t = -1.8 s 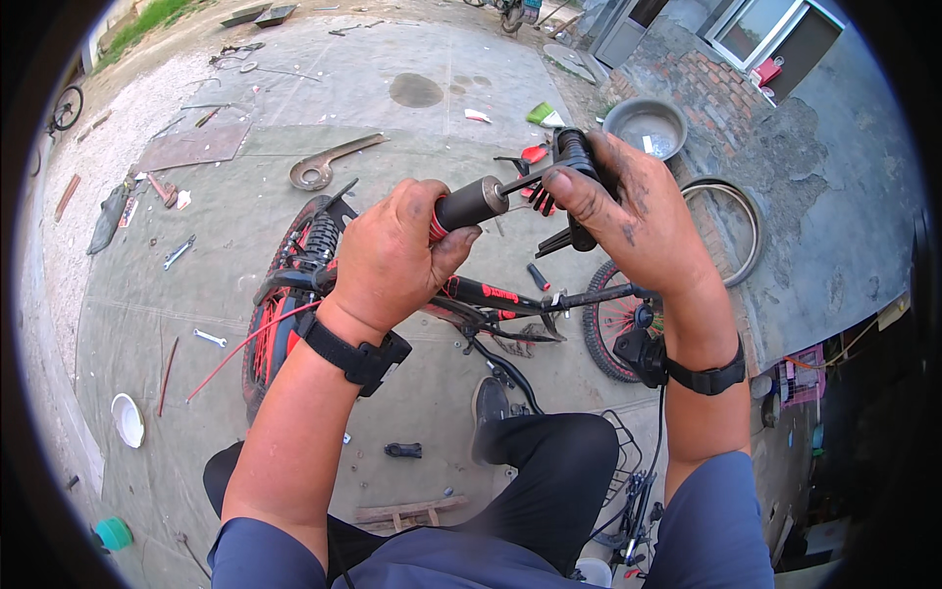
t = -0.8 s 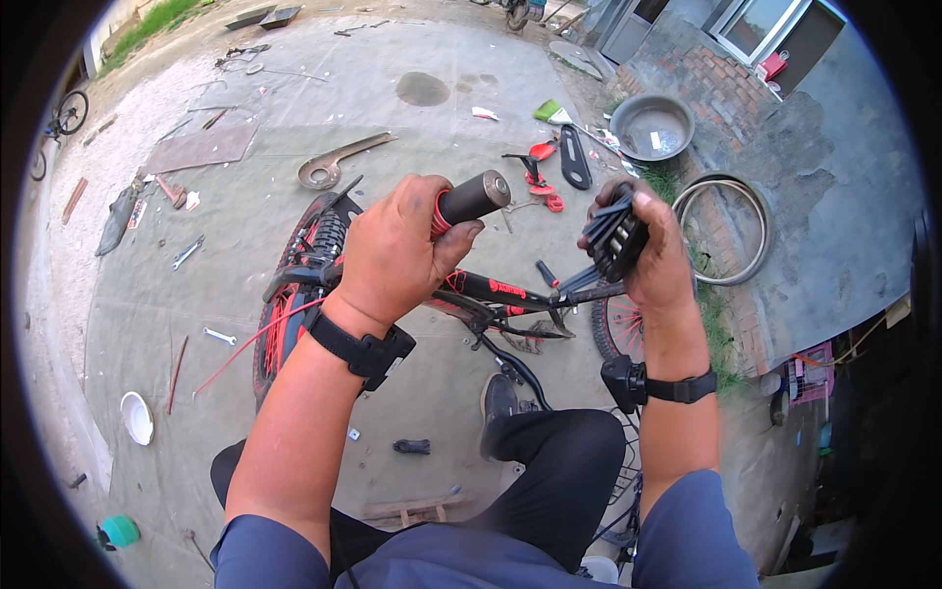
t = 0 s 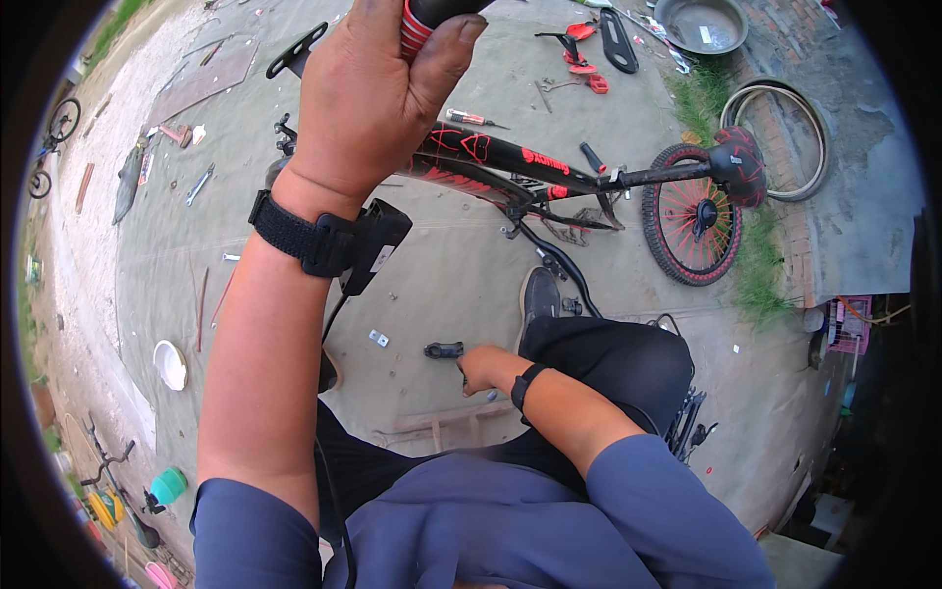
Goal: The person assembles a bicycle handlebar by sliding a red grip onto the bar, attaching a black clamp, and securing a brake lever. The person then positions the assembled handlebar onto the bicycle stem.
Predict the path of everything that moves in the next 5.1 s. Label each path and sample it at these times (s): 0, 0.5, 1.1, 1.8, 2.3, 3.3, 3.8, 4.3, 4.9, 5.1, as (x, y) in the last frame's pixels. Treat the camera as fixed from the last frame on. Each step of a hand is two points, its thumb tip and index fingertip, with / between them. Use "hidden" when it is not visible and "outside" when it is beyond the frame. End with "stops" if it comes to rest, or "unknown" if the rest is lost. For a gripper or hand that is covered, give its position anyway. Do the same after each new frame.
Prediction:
black folding hex key set: (507, 334) (478, 382) stops
black and red bicycle: (464, 159) (464, 148) (442, 143) (423, 136) (432, 136) (419, 135) (424, 144) (428, 146) stops
left hand: (462, 29)/outside (486, 48)/(428, 6) (482, 66)/(430, 1) (289, 229)/(263, 213) (280, 224)/(305, 234) (383, 244)/(374, 234) (394, 246)/(381, 236) stops
right hand: (468, 393)/(472, 376) (448, 279)/(452, 252) (416, 170)/(440, 134) (420, 149)/(447, 116) (425, 136)/(450, 101) (369, 73)/(402, 23) (363, 84)/(394, 31) (360, 76)/(388, 49) (379, 91)/(391, 53) (376, 87)/(394, 59)

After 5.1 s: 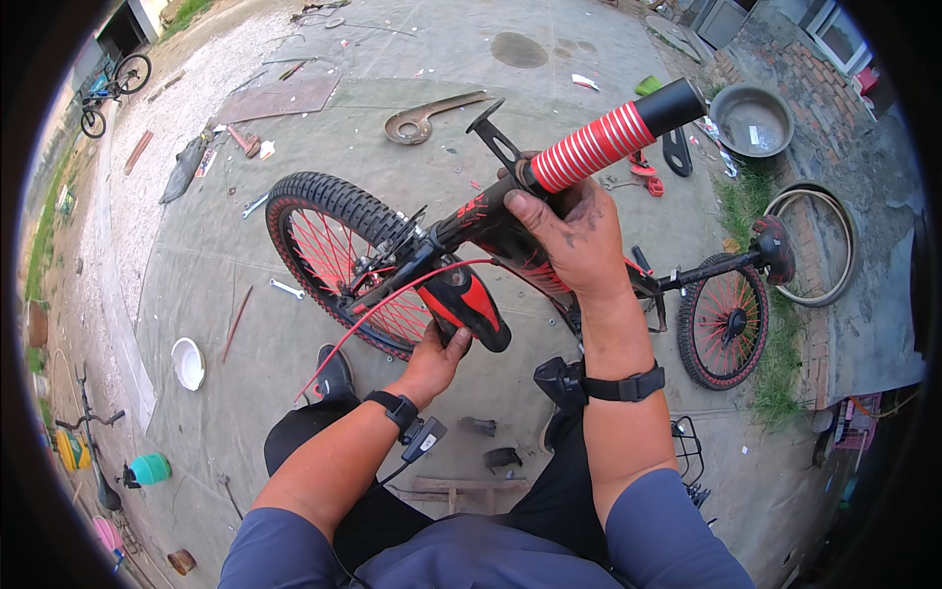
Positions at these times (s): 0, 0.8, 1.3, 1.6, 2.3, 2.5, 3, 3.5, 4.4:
black and red bicycle: (527, 253) (528, 256) (531, 258) (527, 255) (523, 255) (522, 255) (522, 257) (517, 268) (509, 266)
left hand: (469, 328)/(449, 319) (470, 328)/(453, 321) (470, 329)/(450, 319) (468, 330)/(448, 318) (447, 338)/(425, 325) (468, 345)/(441, 325) (491, 338)/(466, 318) (484, 334)/(477, 322) (354, 207)/(352, 182)
right hand: (506, 198)/(522, 169) (508, 199)/(522, 171) (517, 205)/(520, 167) (512, 201)/(520, 170) (513, 202)/(522, 165) (502, 198)/(520, 168) (499, 189)/(525, 166) (502, 217)/(530, 186) (499, 215)/(522, 192)

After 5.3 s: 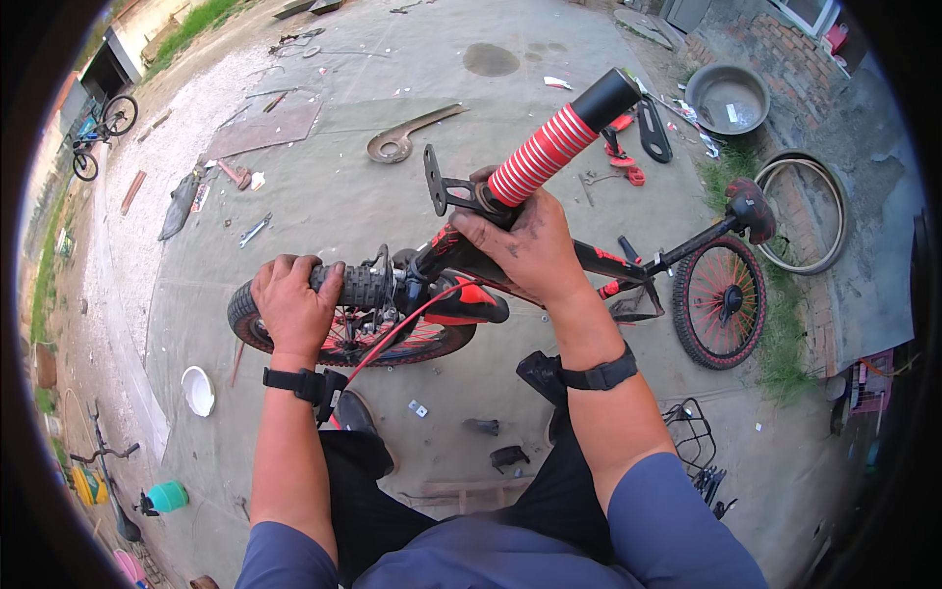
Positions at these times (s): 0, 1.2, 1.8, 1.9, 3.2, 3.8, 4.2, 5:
black and red bicycle: (486, 268) (506, 261) (502, 259) (502, 260) (511, 262) (526, 261) (526, 268) (519, 259)
right hand: (450, 224)/(475, 192) (548, 176)/(534, 133) (530, 193)/(525, 147) (530, 194)/(525, 147) (582, 152)/(566, 111) (564, 375)/(553, 363) (518, 430)/(513, 421) (498, 450)/(488, 445)

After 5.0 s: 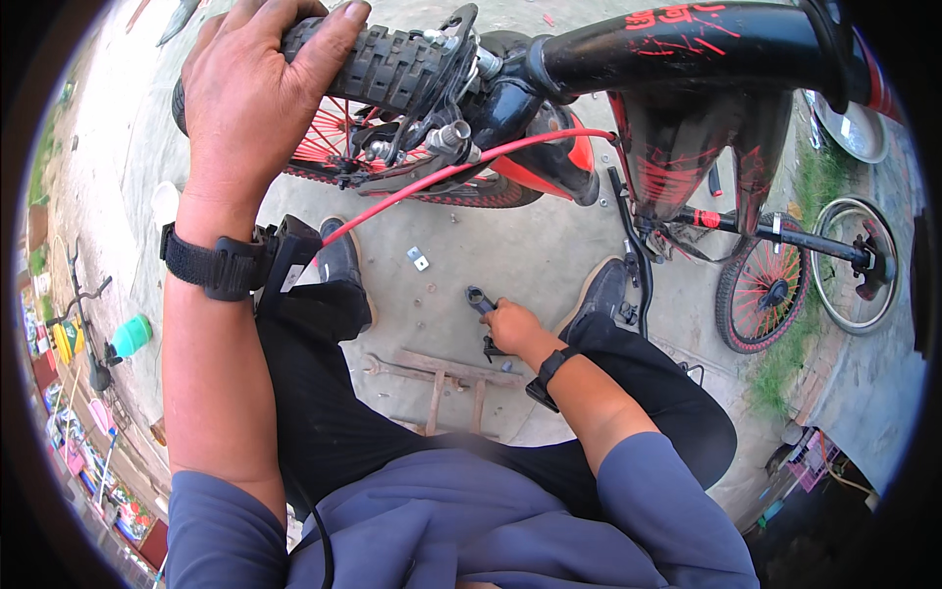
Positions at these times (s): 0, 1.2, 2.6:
left hand: (348, 18)/(313, 9) (362, 24)/(323, 26) (358, 32)/(321, 31)
right hand: (494, 333)/(484, 322) (712, 482)/(750, 299) unknown

